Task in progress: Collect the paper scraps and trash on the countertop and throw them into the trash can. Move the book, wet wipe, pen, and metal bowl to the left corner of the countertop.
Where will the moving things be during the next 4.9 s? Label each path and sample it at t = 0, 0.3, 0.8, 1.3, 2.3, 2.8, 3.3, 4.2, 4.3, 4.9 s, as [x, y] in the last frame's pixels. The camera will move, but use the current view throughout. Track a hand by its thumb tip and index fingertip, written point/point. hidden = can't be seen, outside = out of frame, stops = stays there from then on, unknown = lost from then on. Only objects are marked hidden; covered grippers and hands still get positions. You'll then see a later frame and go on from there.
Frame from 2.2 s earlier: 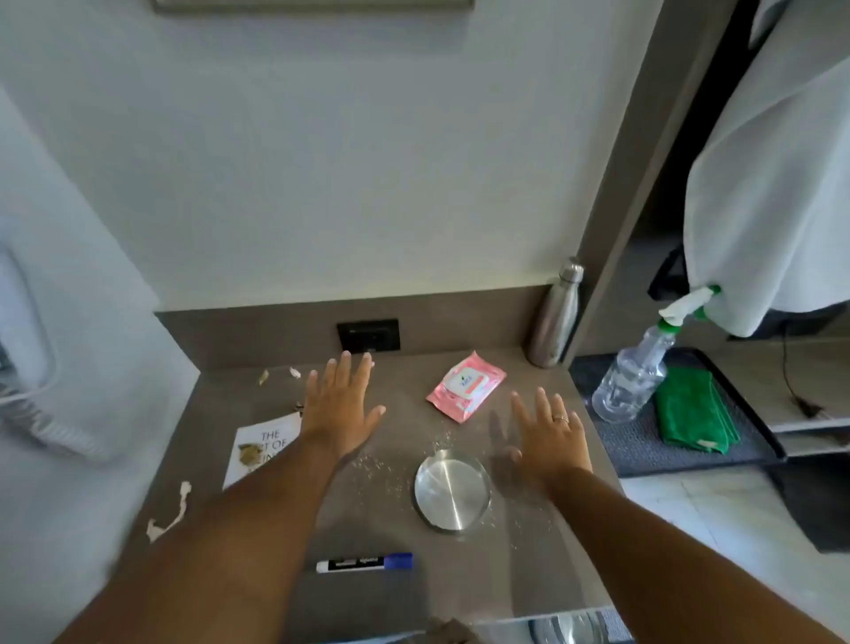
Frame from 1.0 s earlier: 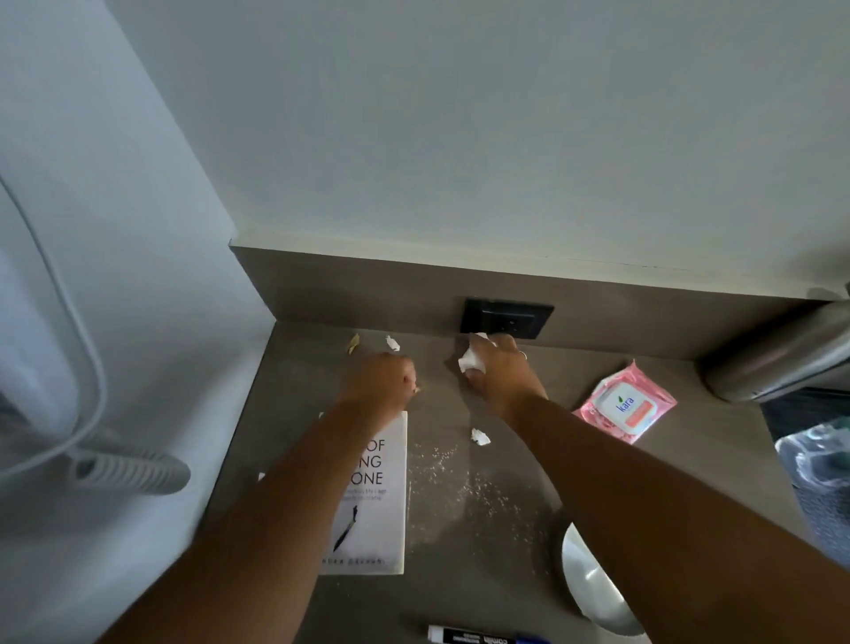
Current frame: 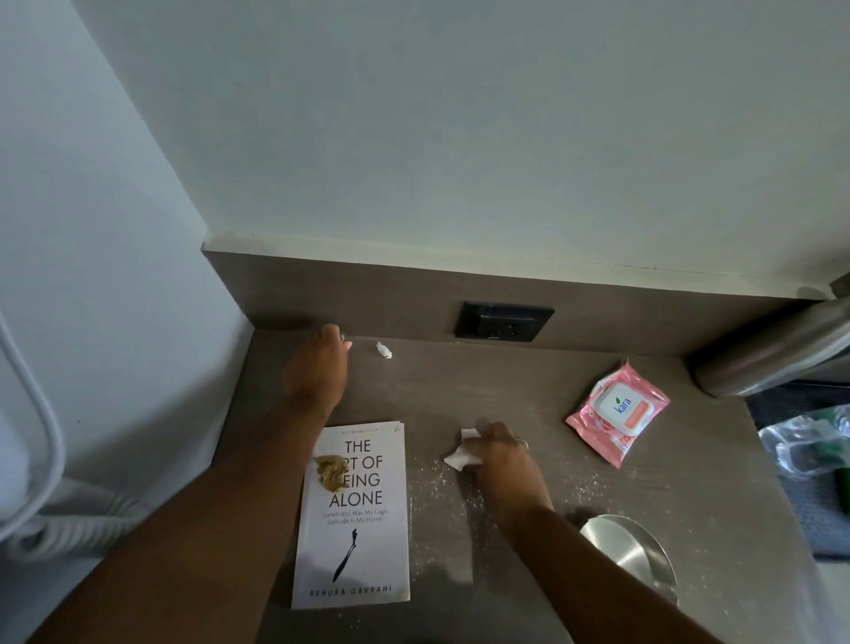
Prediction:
crumpled white paper scraps: [464, 451] [463, 459] [330, 452] [299, 505] outside outside outside outside outside hidden
torn white paper strip: hidden hidden hidden [228, 564] outside outside outside hidden hidden hidden
left hand: [350, 343]/[337, 347] [394, 351]/[380, 345] [287, 387]/[284, 397] [235, 582]/[202, 567] outside outside outside outside outside outside
right hand: [471, 465]/[457, 447] [475, 467]/[462, 463] [358, 450]/[333, 439] [328, 492]/[316, 471] outside outside outside outside outside outside

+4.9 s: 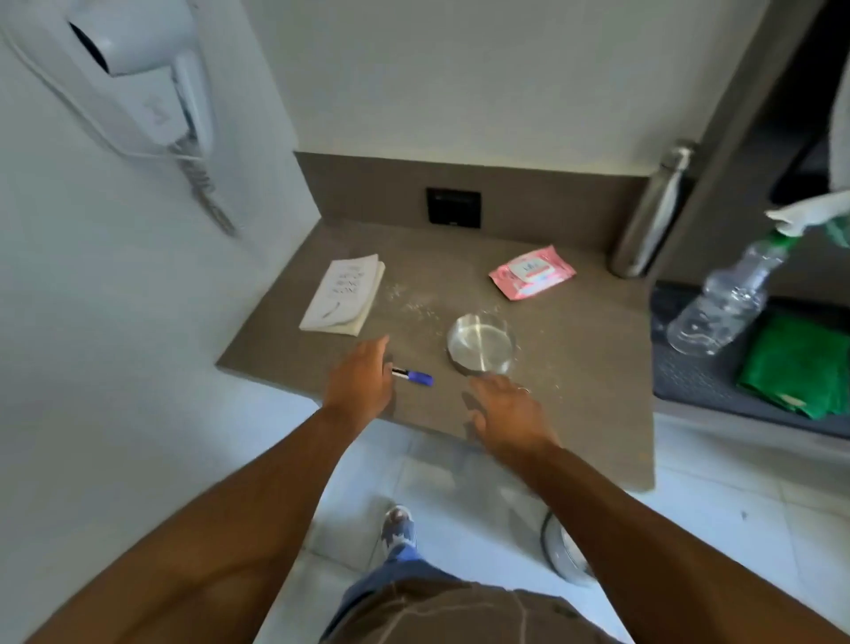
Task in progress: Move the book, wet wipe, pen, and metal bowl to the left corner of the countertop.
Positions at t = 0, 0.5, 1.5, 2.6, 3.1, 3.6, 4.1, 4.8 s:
white paperback book: [343, 295] [346, 292] [323, 246] [318, 239] [316, 240] [317, 243] stops
pink wet wipe pack: [531, 272] [531, 272] [408, 244] [338, 218] [336, 229] [334, 229] [350, 235] [350, 235]
marker pen with blue cap: [409, 374] [409, 374] [409, 374] [409, 374] [409, 374] [409, 374] [409, 374] [349, 298]
left hand: [386, 361]/[382, 335] [364, 319]/[352, 294] [340, 265]/[329, 250] [333, 269]/[304, 244] [333, 269]/[305, 243] [332, 270]/[306, 247] [369, 338]/[376, 311] [336, 305]/[331, 312]
right hand: [471, 408]/[469, 383] [451, 291]/[460, 285] [398, 259]/[411, 235] [334, 226]/[333, 202] [331, 236]/[334, 220] [324, 228]/[321, 209] [427, 320]/[442, 286] [452, 346]/[453, 347]

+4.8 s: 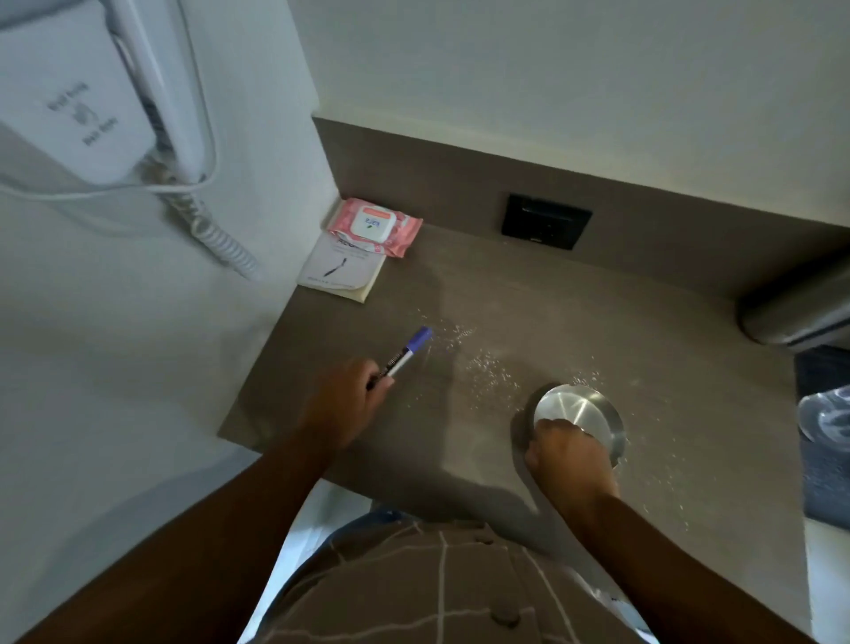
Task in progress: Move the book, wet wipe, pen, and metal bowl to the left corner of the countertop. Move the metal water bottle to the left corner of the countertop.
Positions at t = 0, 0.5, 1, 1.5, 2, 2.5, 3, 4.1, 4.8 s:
marker pen with blue cap: [401, 357] [329, 256] [322, 252] [318, 266] stops
round metal bowl: [579, 422] [402, 208] [344, 208] [351, 216] stops
steel water bottle: [797, 308] [797, 308] [797, 308] [797, 308] [839, 293] [827, 286] [498, 212] [428, 181] [431, 205]
left hand: [385, 373]/[377, 380] [326, 270]/[318, 283] [316, 261]/[313, 275] [372, 290]/[362, 280] [723, 350]/[711, 292] [848, 330]/[804, 274] [509, 247]/[477, 215] [429, 242]/[397, 218] [574, 342]/[560, 296]
right hand: [549, 446]/[544, 438] [410, 251]/[416, 255] [375, 238]/[368, 238] [447, 267]/[449, 242] outside outside [498, 168]/[507, 132] [427, 170]/[437, 71] [681, 432]/[739, 393]

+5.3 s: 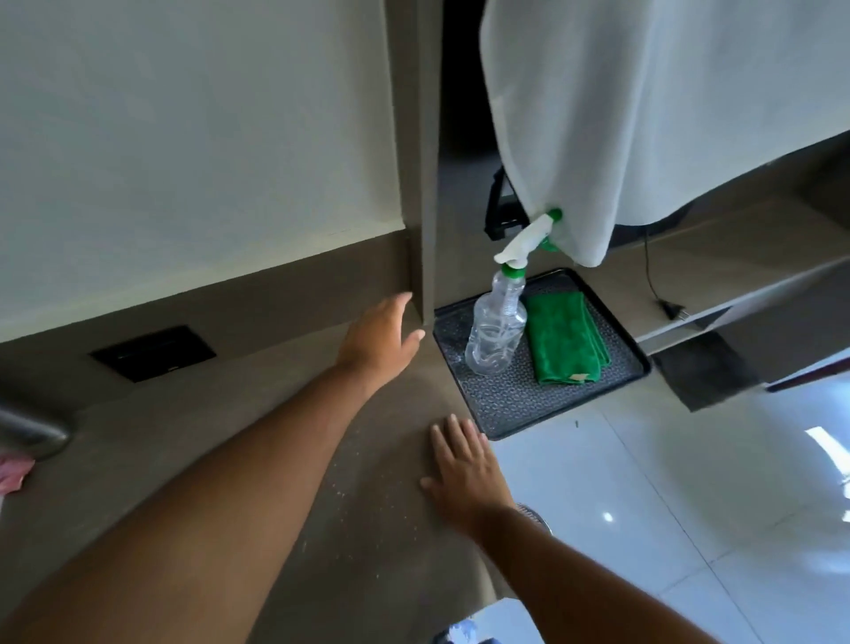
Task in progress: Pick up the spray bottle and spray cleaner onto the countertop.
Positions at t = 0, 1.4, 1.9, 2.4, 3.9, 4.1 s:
clear spray bottle with white and green trigger: [499, 316] [438, 318] [327, 563] outside outside outside
left hand: [420, 331]/[404, 293] [416, 238]/[423, 234] unknown
right hand: [422, 474]/[435, 420] [429, 496]/[441, 446] [424, 506]/[443, 448] [422, 509]/[442, 451] [415, 532]/[412, 475] [416, 531]/[412, 476]

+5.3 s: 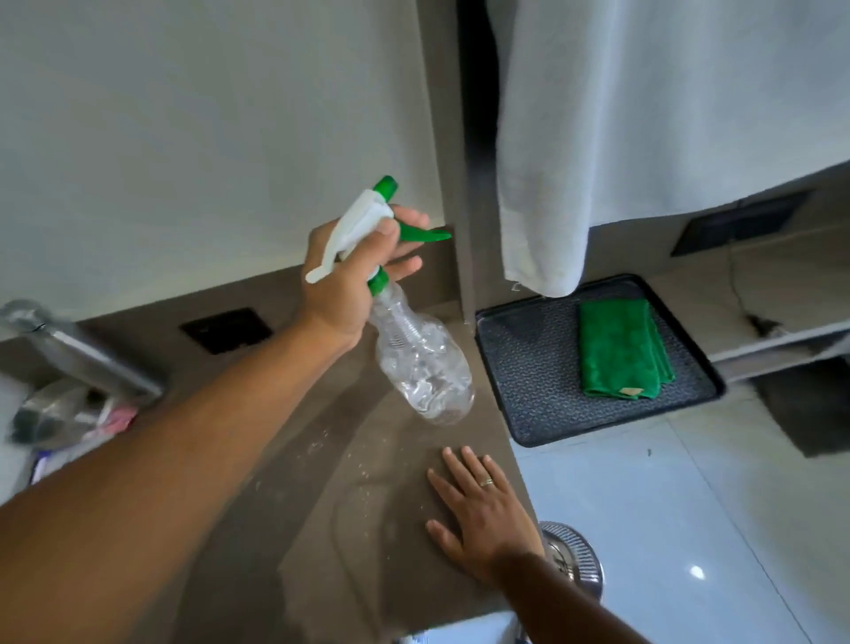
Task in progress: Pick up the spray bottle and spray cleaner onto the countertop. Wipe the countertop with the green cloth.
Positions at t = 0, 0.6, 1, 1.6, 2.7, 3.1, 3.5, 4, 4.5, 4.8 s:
clear spray bottle with white and green trigger: [409, 339] [528, 315] [517, 317] stops
folded green cloth: [623, 348] [623, 348] [623, 348] [623, 348] [614, 354] [530, 407] [461, 434] [455, 411] [417, 468] [449, 372]
left hand: [404, 217]/[424, 217] [562, 240]/[570, 237] [552, 253]/[535, 267] [449, 355]/[425, 321] [447, 356]/[424, 323] [440, 360]/[425, 325] [336, 368]/[329, 339] [326, 368]/[321, 341] stops
right hand: [430, 522]/[435, 474] [434, 513]/[435, 463] [434, 513]/[435, 464] [496, 460]/[501, 418] [628, 345]/[635, 339] [535, 387]/[539, 383] [438, 387]/[436, 374] [411, 390]/[429, 352] [372, 468]/[371, 425] [406, 361]/[415, 331]

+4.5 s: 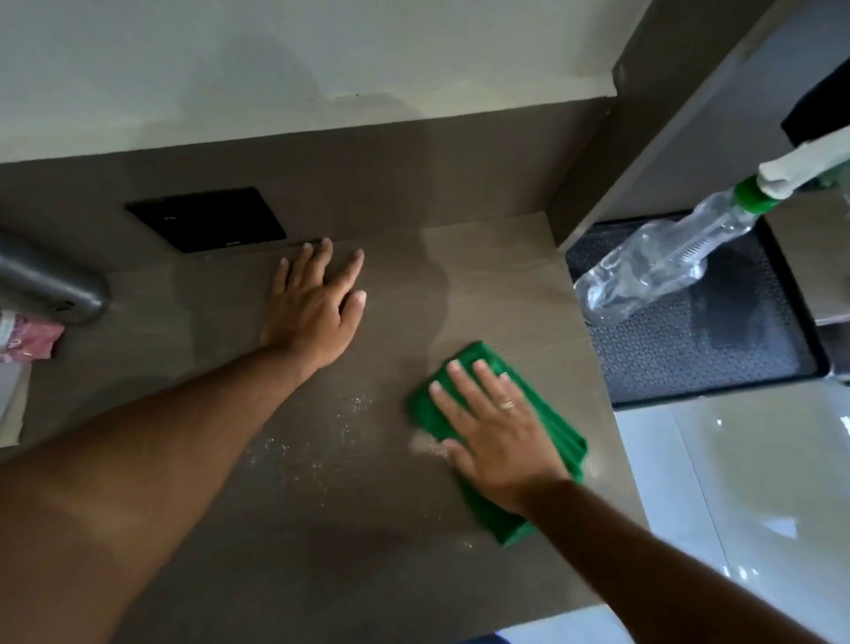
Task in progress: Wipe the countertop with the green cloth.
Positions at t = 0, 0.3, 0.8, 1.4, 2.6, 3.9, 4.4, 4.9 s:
folded green cloth: [497, 441] [538, 320] [590, 471] [486, 507] [403, 321] [536, 582] [309, 516] [290, 433]
left hand: [357, 293]/[354, 254] [357, 293]/[352, 253] [359, 292]/[355, 253] [360, 293]/[356, 253] [184, 453]/[138, 412] [66, 569]/outside [66, 572]/outside [68, 569]/outside
right hand: [443, 441]/[436, 383] [481, 298]/[493, 255] [537, 440]/[551, 391] [434, 498]/[429, 438] [354, 304]/[366, 256] [495, 549]/[496, 480] [271, 491]/[280, 425] [244, 407]/[254, 354]

